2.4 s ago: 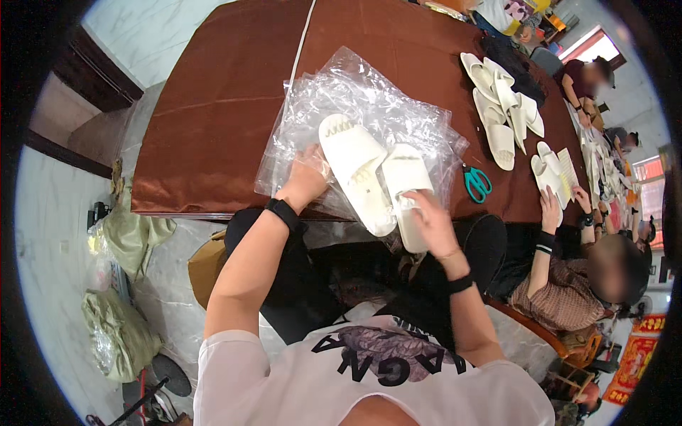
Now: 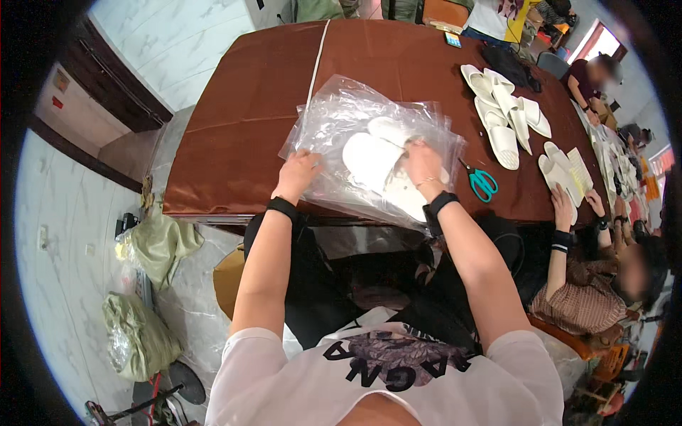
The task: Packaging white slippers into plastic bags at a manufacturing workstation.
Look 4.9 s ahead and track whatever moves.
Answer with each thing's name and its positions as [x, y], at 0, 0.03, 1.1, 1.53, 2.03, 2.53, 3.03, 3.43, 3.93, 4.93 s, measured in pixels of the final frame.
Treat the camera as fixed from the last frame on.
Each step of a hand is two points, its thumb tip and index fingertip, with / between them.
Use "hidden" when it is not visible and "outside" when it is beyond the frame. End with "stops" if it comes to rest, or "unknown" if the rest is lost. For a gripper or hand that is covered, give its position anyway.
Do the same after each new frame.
white slipper: [386, 173] [388, 173] [377, 173] [377, 173] [377, 173] [377, 173] [377, 173] [377, 173] [377, 173] [412, 188]
white slipper: [403, 138] [407, 138] [369, 133] stops
teal-handled scissors: [478, 180] [478, 180] [478, 180] [469, 179] [485, 170] [373, 191] [345, 192] [360, 178] [477, 163] [473, 169]
thin string tie: hidden hidden hidden hidden hidden hidden [327, 149] [320, 144] [192, 220] hidden
left hand: [320, 166]/[319, 154] [320, 166]/[319, 155] [308, 149]/[310, 143] [345, 153]/[352, 144] [331, 159]/[333, 154] [335, 166]/[335, 161] [321, 151]/[321, 149] [316, 146]/[314, 141] [189, 233]/[187, 229] [356, 143]/[351, 128]
right hand: [404, 157]/[404, 152] [412, 158]/[412, 153] [434, 172]/[434, 158] [476, 191]/[479, 172] [480, 175]/[489, 166] [384, 181]/[364, 180] [355, 175]/[337, 187] [367, 165]/[355, 170] [475, 155]/[474, 146] [417, 195]/[426, 190]

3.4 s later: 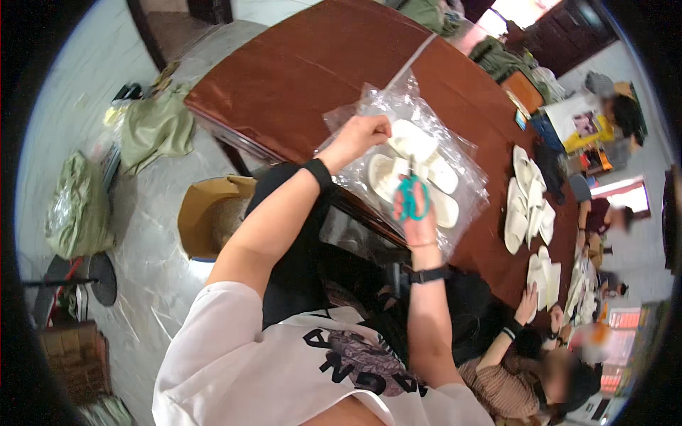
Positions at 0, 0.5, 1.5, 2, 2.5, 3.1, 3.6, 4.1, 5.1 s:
white slipper: [410, 190] [410, 190] [443, 225] [438, 234] [421, 236] [420, 226] [443, 241] [554, 249] hidden
white slipper: [424, 154] [424, 154] [429, 157] [438, 161] [422, 165] [432, 153] [470, 195] [553, 227] hidden
teal-handled scissors: [411, 192] [488, 234] [489, 239] [489, 239] [489, 239] [489, 239] [489, 239] [478, 239] [452, 189]
thin string tie: [390, 138] [235, 127] hidden hidden hidden hidden hidden hidden hidden
left hand: [386, 138]/[387, 133] [222, 137]/[222, 131] [411, 156]/[412, 141] [422, 147]/[434, 137] [416, 142]/[424, 140] [421, 123]/[432, 118] [428, 206]/[430, 217] [383, 146]/[384, 130] [371, 107]/[366, 103]
right hand: [421, 184]/[405, 180] [490, 227]/[493, 220] [445, 234]/[450, 233] [424, 252]/[439, 240] [406, 261]/[417, 248] [412, 248]/[428, 240] [455, 246]/[463, 239] [488, 250]/[494, 243] [466, 206]/[472, 193]

